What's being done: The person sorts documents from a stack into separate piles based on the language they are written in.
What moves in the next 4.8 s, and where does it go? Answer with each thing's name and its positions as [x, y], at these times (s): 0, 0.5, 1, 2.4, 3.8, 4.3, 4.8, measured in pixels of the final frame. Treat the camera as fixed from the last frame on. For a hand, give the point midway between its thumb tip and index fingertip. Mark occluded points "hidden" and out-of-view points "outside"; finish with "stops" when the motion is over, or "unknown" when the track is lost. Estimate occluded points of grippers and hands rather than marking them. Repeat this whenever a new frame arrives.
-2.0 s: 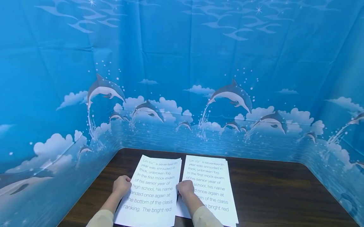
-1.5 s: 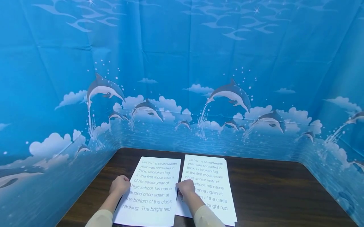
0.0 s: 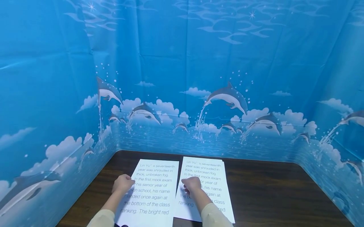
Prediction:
left hand: [126, 182] [132, 181] [137, 181] [154, 179] [171, 181] [174, 182] [176, 182]
right hand: [180, 183] [186, 180] [193, 179] [211, 179] [224, 180] [226, 182] [227, 184]

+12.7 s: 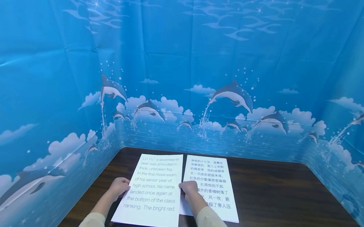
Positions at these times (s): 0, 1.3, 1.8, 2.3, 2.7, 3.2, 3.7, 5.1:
left hand: [125, 187] [125, 187] [125, 185] [124, 184] [121, 183] [124, 179] [127, 179] [139, 179]

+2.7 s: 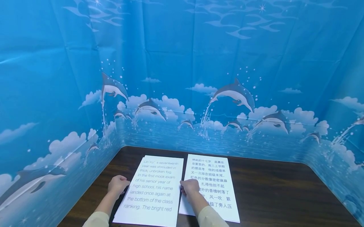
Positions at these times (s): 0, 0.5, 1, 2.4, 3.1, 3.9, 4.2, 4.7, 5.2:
left hand: [122, 182] [125, 178] [127, 178] [140, 178] [148, 179] [161, 178] [166, 178] [174, 179] [178, 181]
right hand: [177, 184] [181, 183] [185, 182] [204, 180] [211, 180] [217, 180] [220, 179] [223, 180] [228, 183]

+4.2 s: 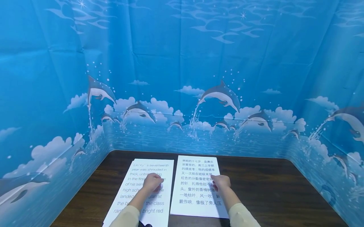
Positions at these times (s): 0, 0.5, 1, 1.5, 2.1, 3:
left hand: [157, 180] [165, 181] [169, 182] [169, 182] stops
right hand: [210, 178] [213, 179] [217, 181] [219, 182] [219, 183] [216, 184]

